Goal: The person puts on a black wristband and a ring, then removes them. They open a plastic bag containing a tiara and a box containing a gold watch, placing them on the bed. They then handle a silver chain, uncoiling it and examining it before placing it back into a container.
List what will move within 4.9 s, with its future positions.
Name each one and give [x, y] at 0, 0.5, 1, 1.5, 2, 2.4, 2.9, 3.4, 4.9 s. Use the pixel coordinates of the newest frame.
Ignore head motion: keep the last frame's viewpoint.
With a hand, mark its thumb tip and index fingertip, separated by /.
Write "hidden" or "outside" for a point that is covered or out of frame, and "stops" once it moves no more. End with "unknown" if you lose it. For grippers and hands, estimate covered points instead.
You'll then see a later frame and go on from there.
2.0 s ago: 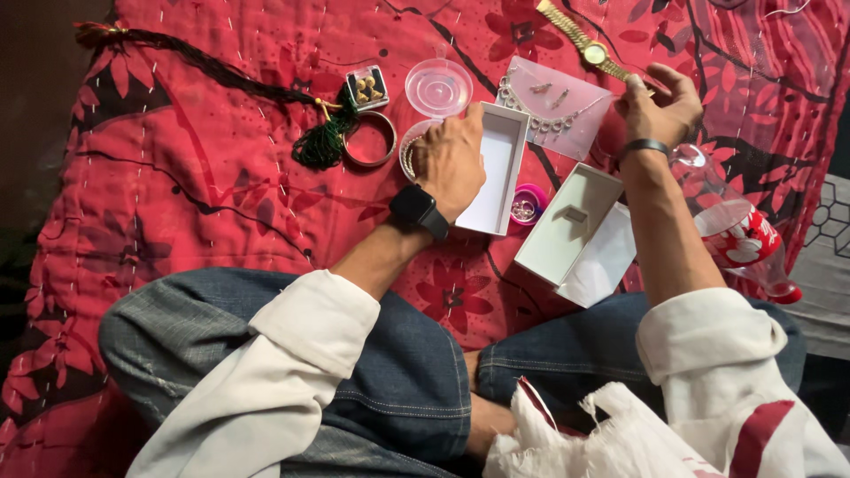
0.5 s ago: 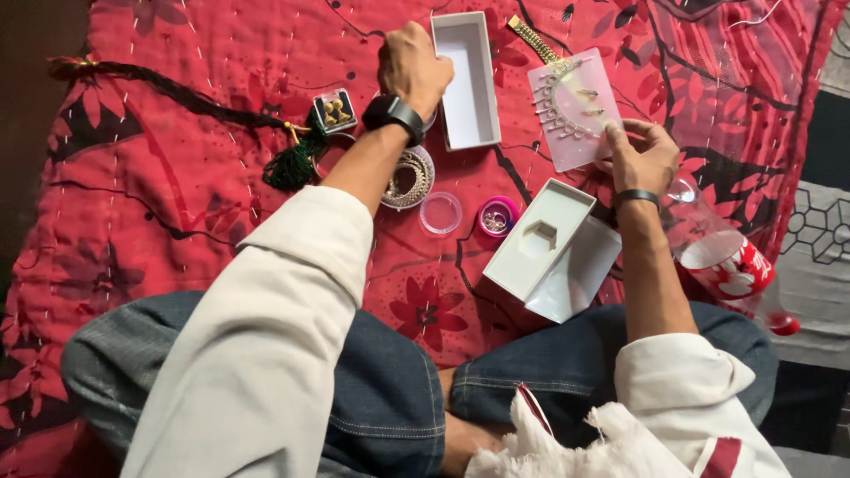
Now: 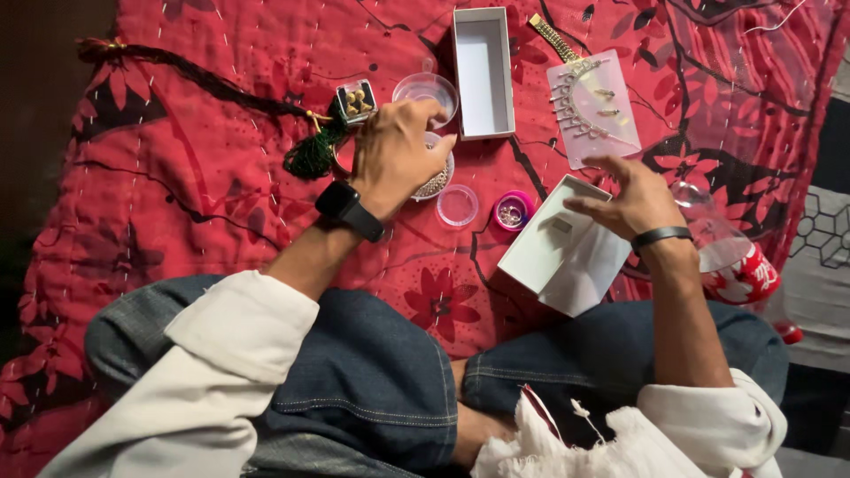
white box with cut-out insert: [551, 235] [579, 218] [533, 247] [530, 257] stops
round pale pink plastic tub: [428, 169] [429, 167] [457, 174] [456, 166] [448, 151] stops
small metal ring: hidden hidden hidden hidden [513, 208] [503, 167] stops
wide silver chain: [429, 181] [430, 173] [455, 183] [452, 175] [446, 161] [441, 159] stops
left hand: [455, 137]/[445, 118] [434, 210]/[417, 136] [470, 208]/[457, 137] [467, 195]/[459, 130] [461, 185]/[452, 114] [482, 182]/[481, 144] [491, 206]/[491, 192] [492, 221]/[491, 199] [514, 176]/[524, 169]
right hand: [569, 205]/[590, 161] [617, 190]/[618, 162] [551, 211]/[553, 189] [501, 222]/[507, 206] [516, 202]/[525, 193] [509, 165]/[512, 154] [514, 214]/[514, 201] [513, 179]/[517, 167] [516, 200]/[536, 164]

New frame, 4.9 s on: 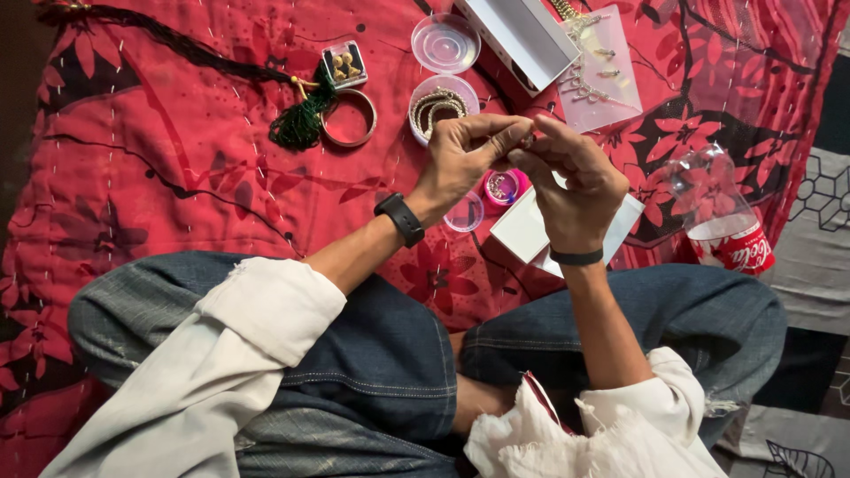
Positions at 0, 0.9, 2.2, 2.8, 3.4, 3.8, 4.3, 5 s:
round pale pink plastic tub: [444, 109] [444, 109] [444, 109] [444, 109] [444, 109] [444, 109] [448, 105] [417, 89]
small metal ring: [529, 137] [514, 130] [549, 137] [521, 134] stops
wide silver chain: [440, 112] [440, 112] [440, 112] [440, 112] [440, 112] [430, 104] [491, 72] [492, 104]
left hand: [517, 130]/[527, 125] [462, 73]/[488, 52] [407, 21]/[468, 19] [382, 2]/outside [419, 7]/outside outside [438, 96]/[433, 63] [483, 56]/[504, 83]
right hand: [519, 155]/[543, 116] [499, 143]/[514, 125] [549, 148]/[558, 130] [538, 135]/[550, 120] [460, 115]/[445, 103] [455, 115]/[450, 118] [524, 78]/[514, 65] [497, 154]/[492, 71]

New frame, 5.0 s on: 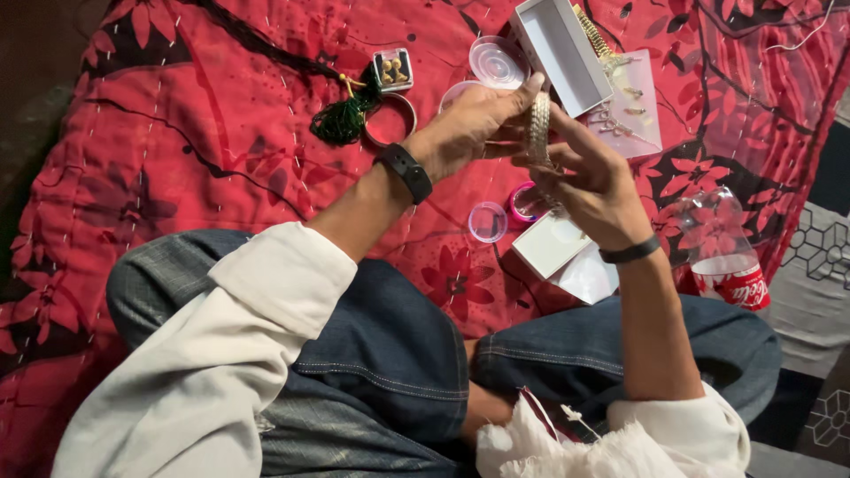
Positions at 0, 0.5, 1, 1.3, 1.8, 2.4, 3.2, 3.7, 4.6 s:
wide silver chain: [539, 133] [549, 154] [577, 149] [555, 144] [545, 210] [557, 195] [561, 190] [560, 191] [540, 210]
left hand: [532, 89]/[545, 115] [519, 99]/[531, 105] [493, 79]/[504, 100] [500, 81]/[508, 72] [556, 118]/[588, 88] [569, 174]/[596, 142] [565, 187]/[585, 161] [563, 187]/[577, 171] [565, 179]/[573, 168]
right hand: [539, 180]/[543, 103] [586, 184]/[591, 174] [651, 166]/[659, 144] [639, 175]/[641, 162] [628, 188]/[627, 174] [622, 170]/[623, 147] [608, 174]/[612, 163] [597, 180]/[606, 165] [591, 177]/[608, 145]

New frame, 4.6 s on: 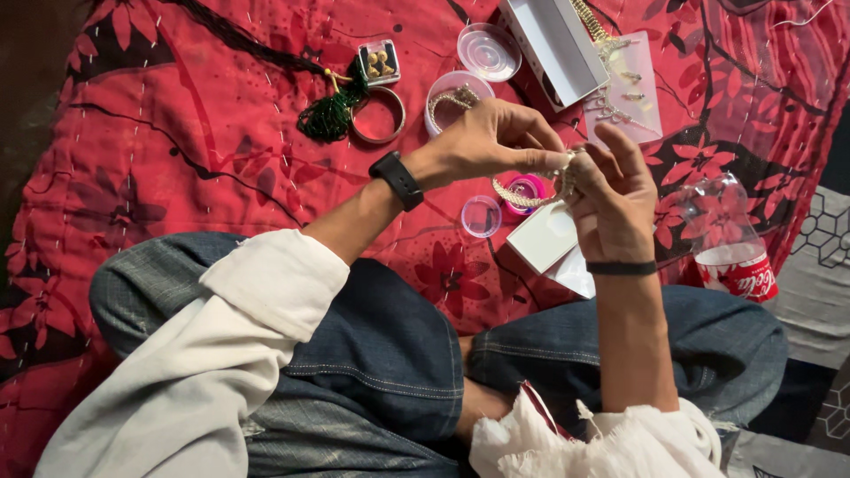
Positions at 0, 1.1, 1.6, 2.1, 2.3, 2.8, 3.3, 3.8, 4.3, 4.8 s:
wide silver chain: [531, 198] [513, 178] [522, 175] [534, 172] [541, 146] [543, 143] [546, 134] stops
left hand: [556, 165]/[565, 153] [563, 127]/[568, 123] [550, 108]/[558, 118] [554, 119]/[571, 112] [559, 136]/[575, 113] [557, 125]/[573, 102] [569, 109]/[582, 88] [568, 113]/[579, 93] [571, 113]/[578, 106] [572, 113]/[578, 104]
right hand: [585, 162]/[602, 128] [572, 146]/[591, 135] [553, 150]/[574, 120] [587, 141]/[610, 127] [596, 140]/[632, 129] [611, 119]/[644, 102] [612, 108]/[635, 89] [616, 115]/[643, 92] [610, 114]/[635, 91] [610, 121]/[620, 96]

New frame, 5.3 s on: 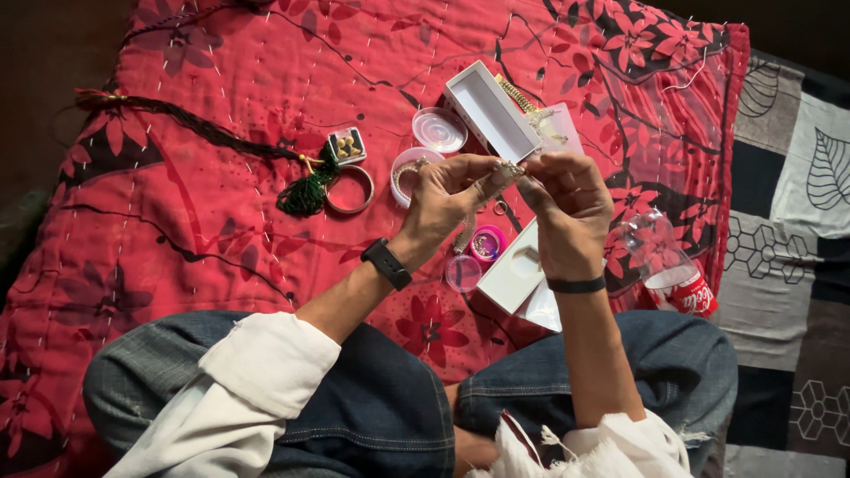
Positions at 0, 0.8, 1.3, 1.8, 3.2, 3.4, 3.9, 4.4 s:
right hand: [529, 181]/[549, 157] [533, 182]/[539, 155] [532, 182]/[540, 160] [526, 183]/[545, 165] [529, 193]/[548, 165] [529, 185]/[539, 163] [528, 188]/[546, 167] [532, 192]/[538, 170]

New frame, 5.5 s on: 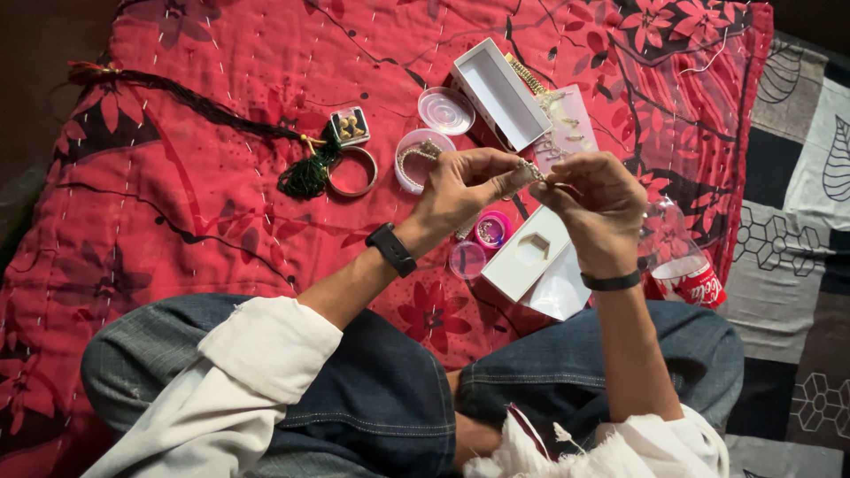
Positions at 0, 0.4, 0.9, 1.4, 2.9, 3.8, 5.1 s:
wide silver chain: [494, 194] [494, 194] [476, 186] [472, 164] [490, 213] [464, 169] [446, 194]
left hand: [521, 175]/[525, 167] [517, 175]/[522, 165] [491, 153]/[494, 139] [484, 128]/[490, 112] [497, 201]/[506, 187] [410, 129]/[416, 95] [427, 171]/[413, 116]
right hand: [537, 182]/[556, 163] [543, 191]/[555, 172] [517, 210]/[517, 192] [486, 243]/[483, 230] [534, 210]/[533, 197] [502, 214]/[486, 216] [507, 188]/[505, 176]

